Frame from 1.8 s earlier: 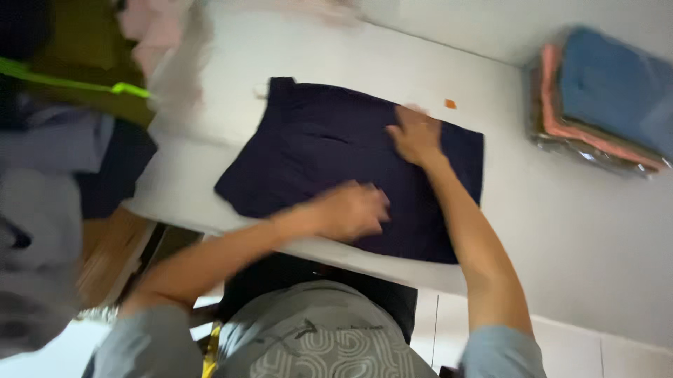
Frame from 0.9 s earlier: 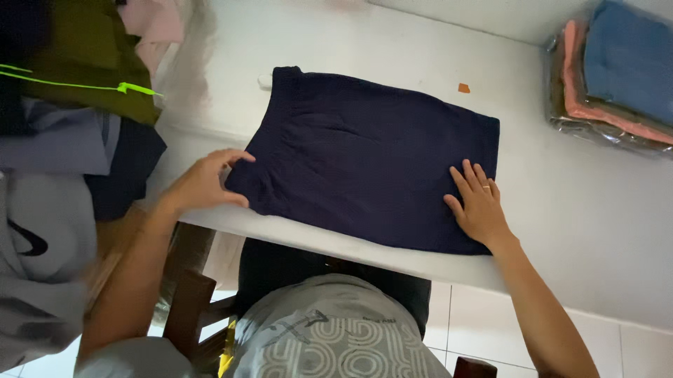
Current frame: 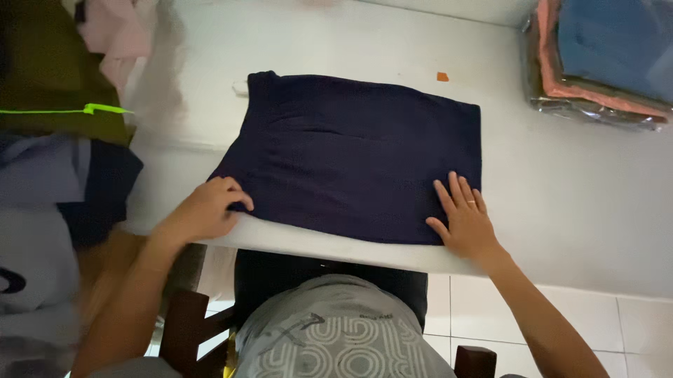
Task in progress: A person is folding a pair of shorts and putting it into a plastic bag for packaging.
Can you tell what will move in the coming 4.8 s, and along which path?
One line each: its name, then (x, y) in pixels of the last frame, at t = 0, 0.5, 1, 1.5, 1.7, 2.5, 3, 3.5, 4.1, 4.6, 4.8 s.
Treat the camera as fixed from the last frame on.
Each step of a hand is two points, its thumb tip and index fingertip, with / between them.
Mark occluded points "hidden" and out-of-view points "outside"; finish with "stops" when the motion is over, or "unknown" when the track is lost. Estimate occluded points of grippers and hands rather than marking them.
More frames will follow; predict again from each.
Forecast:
navy blue shorts: (355, 160) (359, 162) (359, 162) (358, 161) (355, 161) (342, 158) (354, 155) (425, 30) (371, 137) stops
left hand: (235, 211)/(248, 207) (310, 113)/(308, 95) (319, 126)/(313, 101) (322, 141)/(315, 112) (342, 207)/(339, 191) (347, 208)/(345, 223) (216, 197)/(215, 202) outside (299, 128)/(281, 125) (303, 112)/(308, 98) (309, 99)/(292, 89)
right hand: (426, 219)/(437, 185) (477, 222)/(498, 213) (472, 245)/(468, 231) (472, 251)/(467, 246) (438, 184)/(436, 171) (349, 100)/(358, 90) (486, 14)/outside (605, 18)/(606, 4) (448, 151)/(463, 152) (449, 103)/(452, 102) (434, 91)/(450, 90)

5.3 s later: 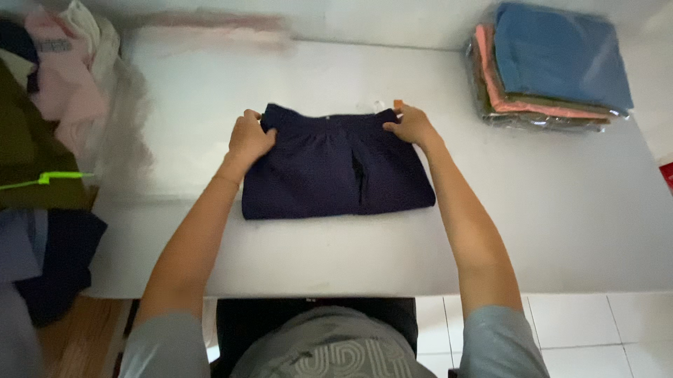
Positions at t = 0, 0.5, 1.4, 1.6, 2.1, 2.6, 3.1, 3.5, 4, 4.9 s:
navy blue shorts: (336, 165) (339, 166) (341, 166) (338, 168) (336, 167) (336, 167) (333, 170) (338, 167) (392, 202) (395, 206)
left hand: (271, 132)/(258, 116) (359, 140)/(355, 121) (319, 120)/(308, 109) (286, 114)/(274, 110) (329, 142)/(321, 130) (350, 167)/(349, 152) (281, 143)/(257, 128) (275, 173)/(259, 166) (279, 186)/(277, 180) (232, 149)/(246, 136)
right hand: (382, 122)/(392, 110) (369, 106)/(371, 103) (370, 110)/(388, 101) (381, 116)/(395, 104) (349, 150)/(357, 131) (354, 141)/(364, 118) (373, 138)/(395, 119) (396, 158)/(409, 147) (449, 165)/(462, 143) (338, 125)/(331, 131)

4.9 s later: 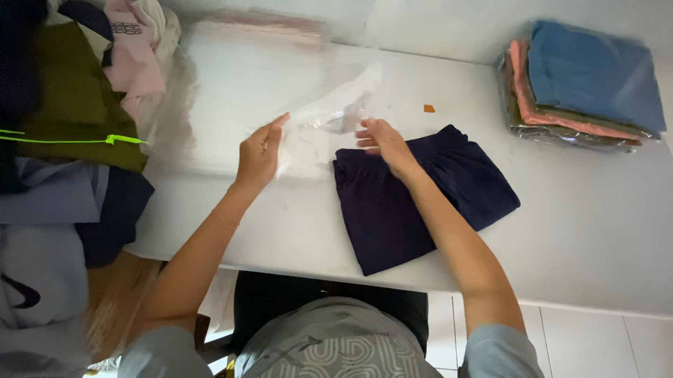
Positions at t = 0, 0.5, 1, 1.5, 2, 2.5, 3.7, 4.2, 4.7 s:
clear plastic bag: (316, 121) (324, 122) (340, 117) (317, 168) (314, 180) (324, 211) (311, 103) (289, 106) (306, 127)
left hand: (277, 126)/(289, 117) (363, 199)/(371, 185) (263, 116)/(251, 94) (238, 112)/(256, 141) (241, 115)/(240, 90) (338, 201)/(325, 174) (265, 69)/(257, 55) (198, 108)/(196, 100) (318, 186)/(316, 163)
right hand: (373, 117)/(364, 124) (368, 102)/(360, 99) (410, 128)/(418, 111) (376, 242)/(369, 225) (346, 247)/(345, 238) (391, 184)/(394, 171) (402, 117)/(394, 113) (359, 159)/(355, 167) (358, 165)/(358, 168)

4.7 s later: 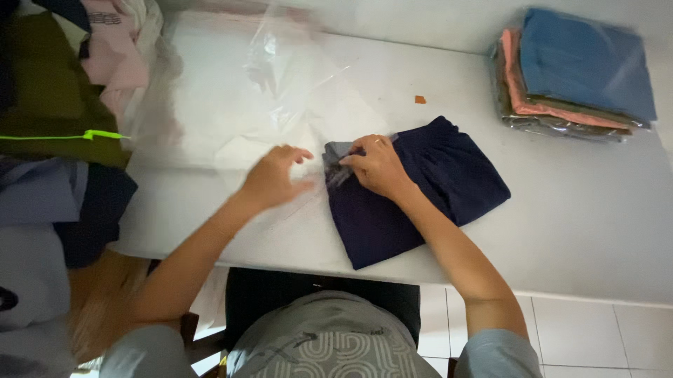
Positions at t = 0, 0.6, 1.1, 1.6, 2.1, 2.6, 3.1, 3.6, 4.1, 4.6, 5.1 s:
navy blue shorts: (412, 191) (408, 189) (408, 186) (435, 170) (446, 165) (456, 130) (399, 177) (381, 209) (361, 185) (340, 171) (355, 165)
clear plastic bag: (294, 121) (296, 146) (296, 146) (296, 146) (299, 145) (305, 140) (305, 156) (313, 157) (300, 155) (302, 152) (303, 150)
left hand: (307, 181)/(305, 157) (345, 220)/(327, 206) (374, 201)/(354, 186) (459, 213)/(449, 171) (319, 177)/(316, 166) (321, 169)/(318, 170) (320, 156)/(328, 153) (338, 167)/(355, 151) (323, 226)/(330, 223) (348, 244)/(356, 237) (346, 217)/(349, 196)
right hand: (348, 159)/(348, 163) (432, 139)/(452, 120) (441, 153)/(460, 133) (409, 166)/(434, 171) (440, 149)/(457, 149) (459, 121)/(466, 107) (391, 171)/(407, 164) (354, 196)/(355, 190) (350, 161)/(360, 163) (334, 146)/(344, 146) (346, 139)/(356, 143)

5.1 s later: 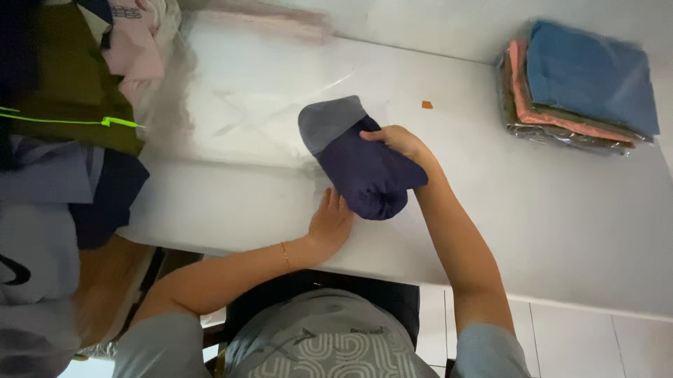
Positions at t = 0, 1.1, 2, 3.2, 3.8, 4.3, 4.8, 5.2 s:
navy blue shorts: (360, 161) (353, 146) (364, 147) (363, 148) (365, 151) stops
clear plastic bag: (310, 145) (329, 149) (343, 149) (345, 148) (345, 146) (345, 145) (349, 150) (344, 144)
left hand: (349, 213)/(353, 193) (369, 176)/(379, 159) (393, 245)/(394, 240) (391, 267)/(390, 267) (389, 214)/(394, 194) (385, 213)/(385, 213) (382, 199)/(383, 209) (386, 219)/(385, 222)
right hand: (352, 136)/(362, 142) (349, 141)/(351, 127) (356, 140)/(355, 137) (363, 137)/(380, 119) (352, 130)/(378, 114) (355, 147)/(365, 126) (353, 194)/(343, 171) (369, 197)/(362, 165)

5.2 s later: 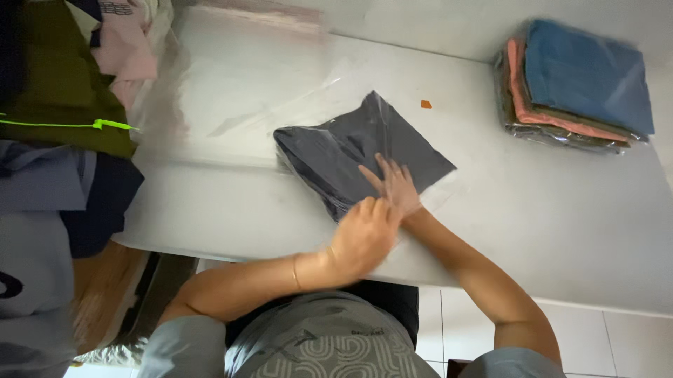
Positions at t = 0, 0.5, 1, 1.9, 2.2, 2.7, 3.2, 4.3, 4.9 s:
navy blue shorts: (361, 155) (347, 154) (321, 141) (329, 136) (332, 137) (332, 139) (328, 138) (322, 149) (315, 143)
clear plastic bag: (347, 150) (338, 150) (334, 152) (343, 159) (350, 163) (344, 160) (341, 162) (335, 172) (329, 165)
left hand: (388, 224)/(388, 227) (420, 280)/(402, 237) (419, 281)/(403, 238) (387, 172)/(379, 164) (390, 176)/(389, 183) (390, 199)/(392, 206) (397, 216)/(398, 200) (259, 134)/(236, 113) (390, 291)/(385, 243)
right hand: (369, 198)/(362, 166) (371, 213)/(366, 167) (342, 190)/(337, 145) (343, 149)/(354, 119) (339, 139)/(348, 117) (325, 105)/(349, 91) (314, 136)/(316, 115) (333, 189)/(334, 156) (326, 184)/(330, 145)

